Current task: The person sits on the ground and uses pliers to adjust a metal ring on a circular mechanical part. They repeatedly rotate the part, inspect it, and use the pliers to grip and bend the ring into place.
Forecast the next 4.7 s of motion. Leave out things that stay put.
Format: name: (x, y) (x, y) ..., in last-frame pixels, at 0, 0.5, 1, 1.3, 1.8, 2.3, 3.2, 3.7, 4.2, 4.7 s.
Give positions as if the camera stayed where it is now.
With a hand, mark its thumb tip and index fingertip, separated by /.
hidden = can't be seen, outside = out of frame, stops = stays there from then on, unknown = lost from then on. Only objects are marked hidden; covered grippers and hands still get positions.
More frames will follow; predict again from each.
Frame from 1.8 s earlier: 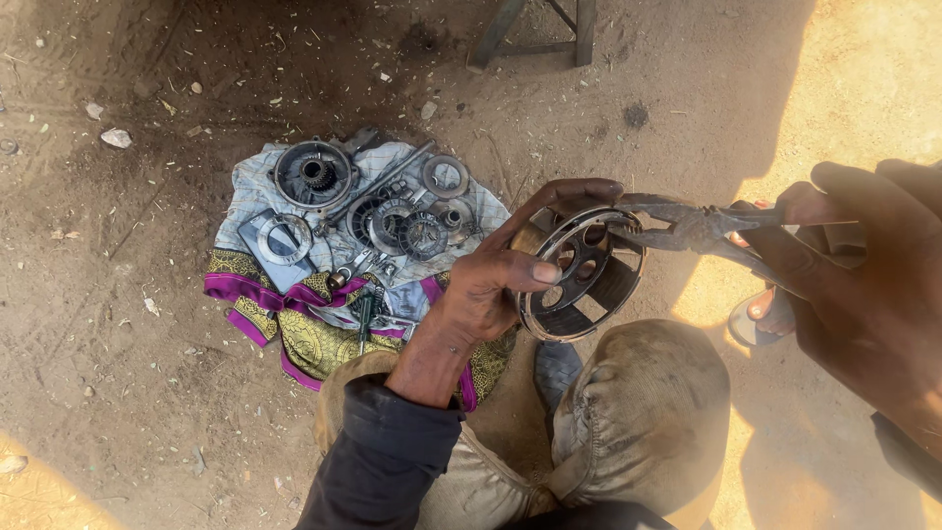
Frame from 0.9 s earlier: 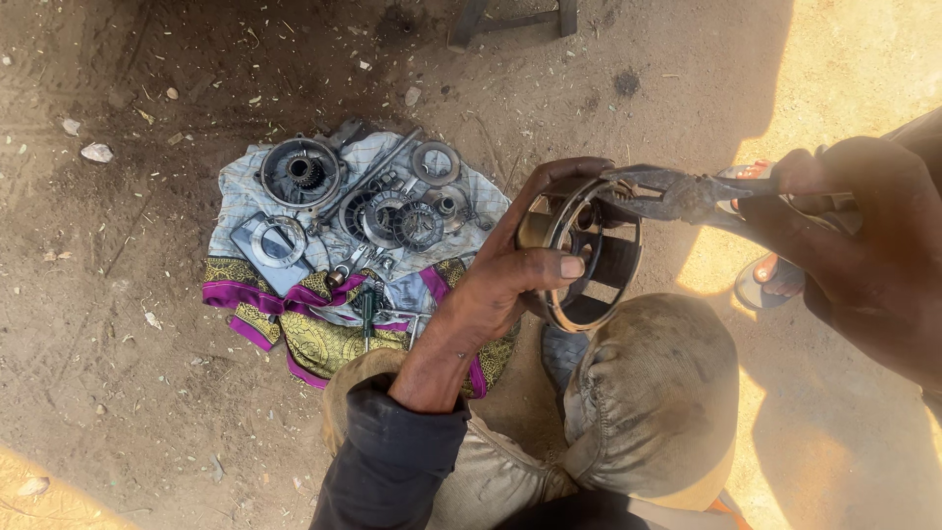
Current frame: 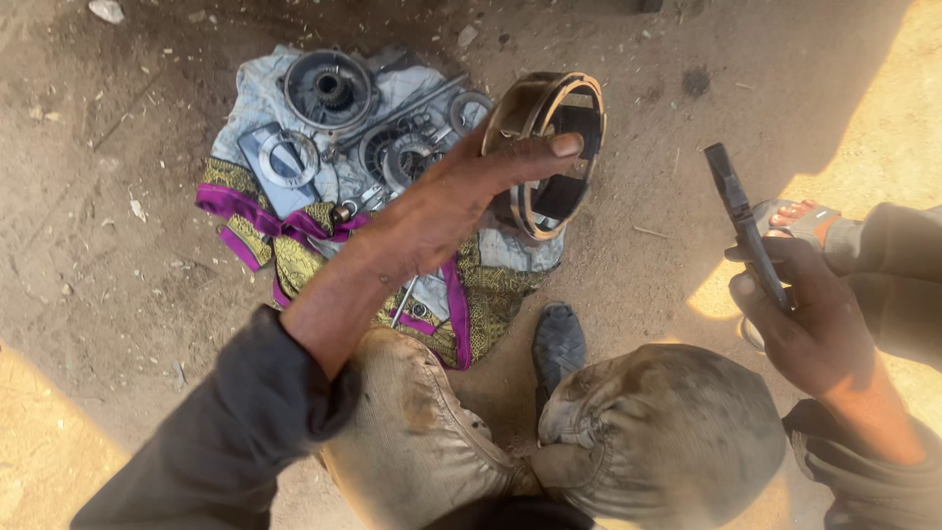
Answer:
perforated metal clutch drum with ring: (545, 155) (503, 202) (516, 221) (513, 236) (531, 240) (530, 248) (531, 249) (526, 247) (537, 258) (508, 255)
pliers: (743, 221) (593, 252) (539, 248) (541, 237) (536, 262) (536, 279) (529, 279) (528, 283) (549, 290) (575, 287)
left hand: (558, 165)/(533, 100) (515, 206)/(497, 191) (504, 205)/(497, 193) (508, 223)/(510, 209) (536, 227)/(533, 229) (526, 223)/(529, 227) (520, 234)/(519, 231) (509, 239)/(510, 233) (518, 243)/(516, 234) (488, 240)/(494, 252)
right hand: (735, 278)/(735, 251) (600, 290)/(606, 282) (562, 282)/(573, 269) (568, 266)/(567, 243) (562, 281)/(554, 260) (559, 304)/(547, 272) (555, 305)/(544, 273) (560, 308)/(547, 276) (563, 316)/(554, 279) (587, 325)/(597, 316)

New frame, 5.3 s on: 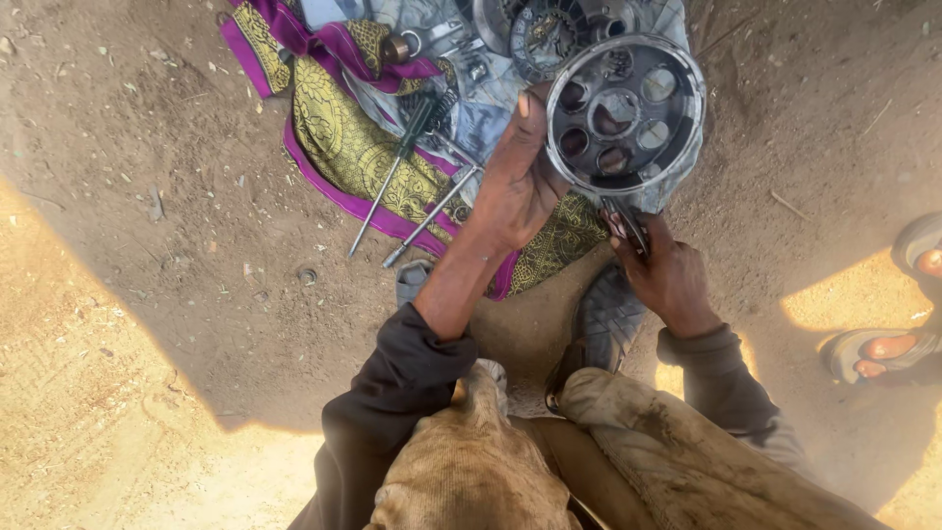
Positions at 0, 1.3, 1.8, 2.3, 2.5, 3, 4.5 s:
perforated metal clutch drum with ring: (624, 115) (669, 139) (685, 145) (702, 159) (706, 164) (711, 171) (717, 195)
pliers: (624, 224) (547, 136) stops
left hand: (524, 97)/(578, 80) (590, 156)/(606, 138) (601, 176)/(622, 154) (608, 200)/(636, 173) (616, 208)/(640, 178) (642, 231)/(657, 199) (627, 238)/(653, 218)
right hand: (616, 241)/(636, 219) (700, 190)/(707, 137) (704, 195)/(718, 138) (710, 202)/(739, 135) (715, 207)/(737, 132) (707, 204)/(726, 155) (720, 195)/(733, 170)

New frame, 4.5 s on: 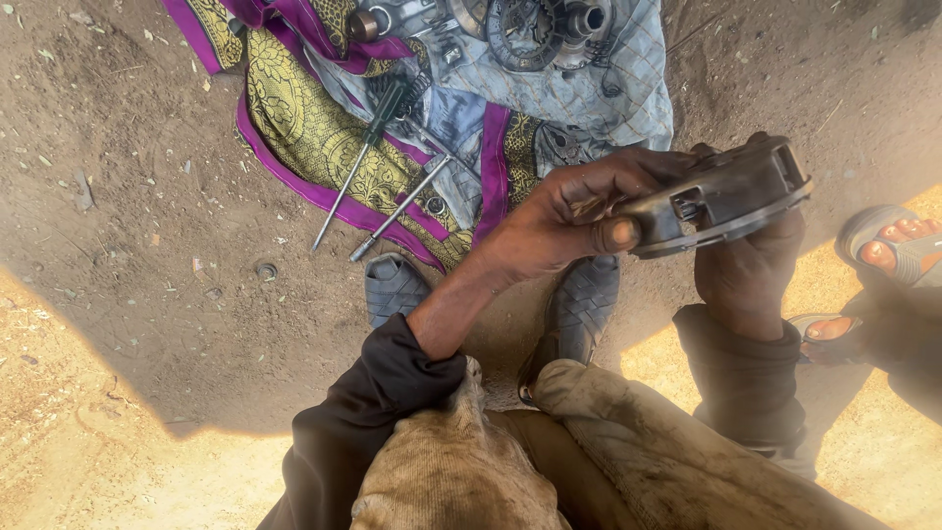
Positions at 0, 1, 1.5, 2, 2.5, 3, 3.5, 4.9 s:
perforated metal clutch drum with ring: (718, 196) (673, 179) (663, 190) (663, 193) (662, 193) (657, 187) (648, 175) (671, 191)
left hand: (633, 240)/(655, 218) (562, 186)/(597, 169) (564, 170)/(609, 141) (567, 167)/(607, 150) (570, 168)/(612, 148) (565, 160)/(613, 152) (560, 166)/(597, 156) (563, 177)/(597, 166)
right hand: (717, 194)/(729, 168) (705, 233)/(735, 153) (707, 286)/(771, 189) (686, 297)/(765, 201) (685, 296)/(769, 202) (703, 285)/(760, 207) (835, 229)/(802, 239) (758, 241)/(799, 191)

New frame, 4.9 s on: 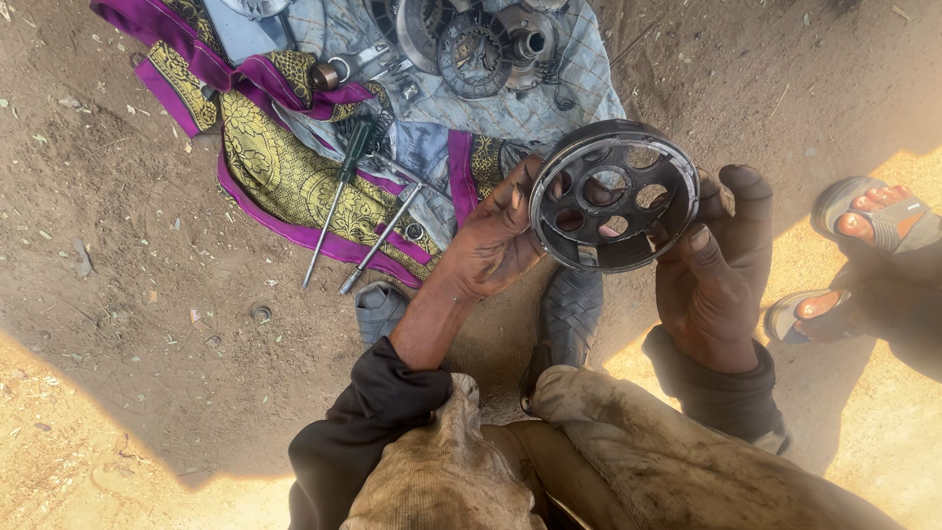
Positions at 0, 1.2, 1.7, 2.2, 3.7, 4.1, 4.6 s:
perforated metal clutch drum with ring: (614, 196) (623, 201) (627, 201) (628, 192) (683, 220) (640, 213) (643, 207)
left hand: (516, 197)/(547, 183) (520, 218)/(558, 183) (525, 225)/(565, 177) (536, 236)/(556, 184) (648, 320)/(620, 143) (641, 296)/(597, 141) (644, 290)/(595, 133)
right hand: (696, 230)/(728, 179) (701, 228)/(718, 189) (703, 222)/(727, 179) (710, 225)/(708, 164) (705, 296)/(725, 141) (673, 280)/(689, 128) (674, 279)/(711, 126)

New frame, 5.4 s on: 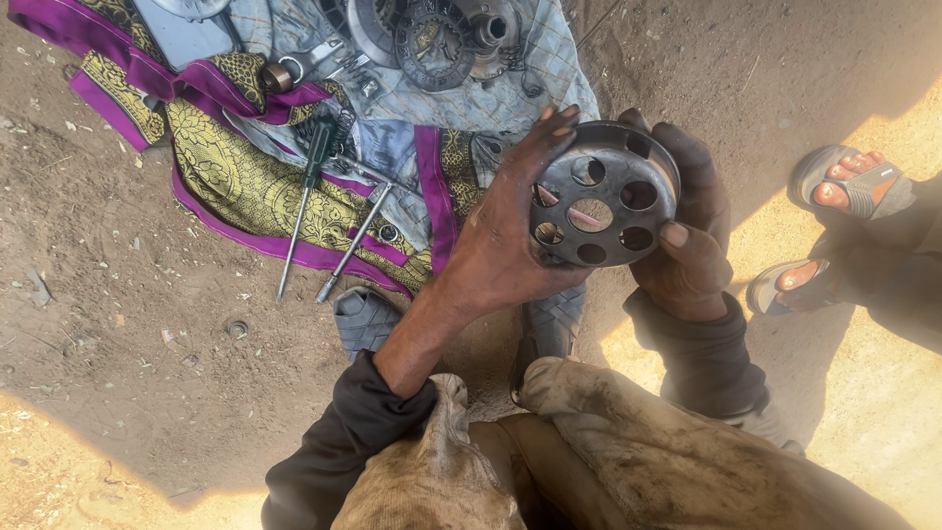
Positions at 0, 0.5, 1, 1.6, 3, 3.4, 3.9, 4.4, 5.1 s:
perforated metal clutch drum with ring: (603, 194) (607, 200) (610, 200) (620, 196) (626, 193) (625, 196) (612, 199) (592, 205) (617, 203)
left hand: (596, 268)/(565, 128) (600, 260)/(587, 156) (587, 267)/(606, 159) (604, 288)/(577, 135) (590, 264)/(593, 146) (581, 232)/(592, 155) (577, 200)/(583, 145) (588, 189)/(569, 133) (577, 200)/(578, 118)
right hand: (669, 231)/(662, 135) (679, 197)/(684, 151) (669, 185)/(691, 139) (696, 153)/(686, 135) (697, 164)/(706, 146) (698, 171)/(704, 149) (675, 191)/(703, 153) (642, 206)/(684, 161) (686, 173)/(682, 147)

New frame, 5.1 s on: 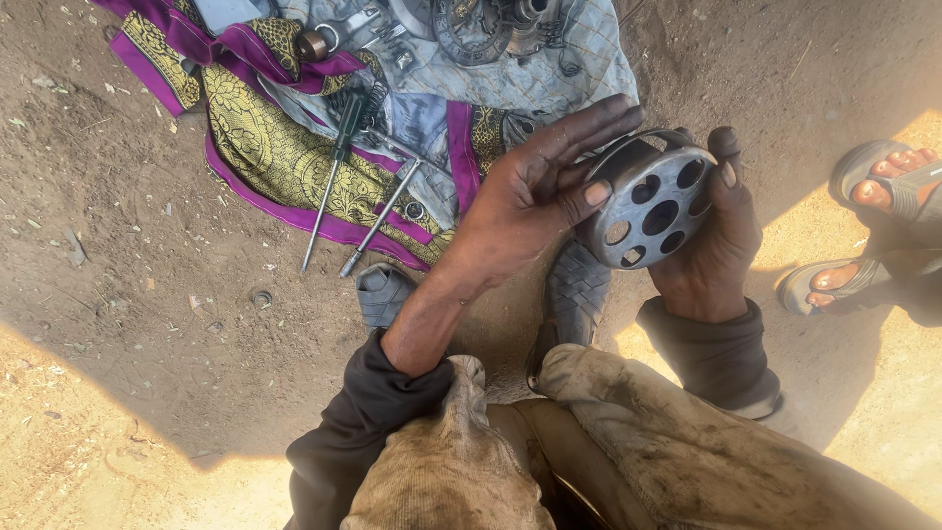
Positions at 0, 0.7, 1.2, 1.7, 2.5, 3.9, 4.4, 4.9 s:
perforated metal clutch drum with ring: (648, 200) (657, 191) (613, 149) (576, 160) (515, 173) (481, 136) stops
pliers: (531, 137) (531, 137) hidden hidden (586, 187) (715, 169) (616, 203) (605, 192)
left hand: (606, 194)/(613, 109) (623, 231)/(629, 118) (515, 130)/(553, 85) (512, 123)/(562, 130) (433, 120)/(542, 93) (407, 118)/(471, 70) (406, 108)/(458, 53) (439, 117)/(454, 48)
right hand: (722, 173)/(719, 145) (723, 161)/(675, 128) (640, 224)/(710, 103) (592, 241)/(722, 146) (584, 213)/(606, 154) (670, 239)/(667, 205) (665, 205)/(652, 188) (750, 214)/(686, 187)

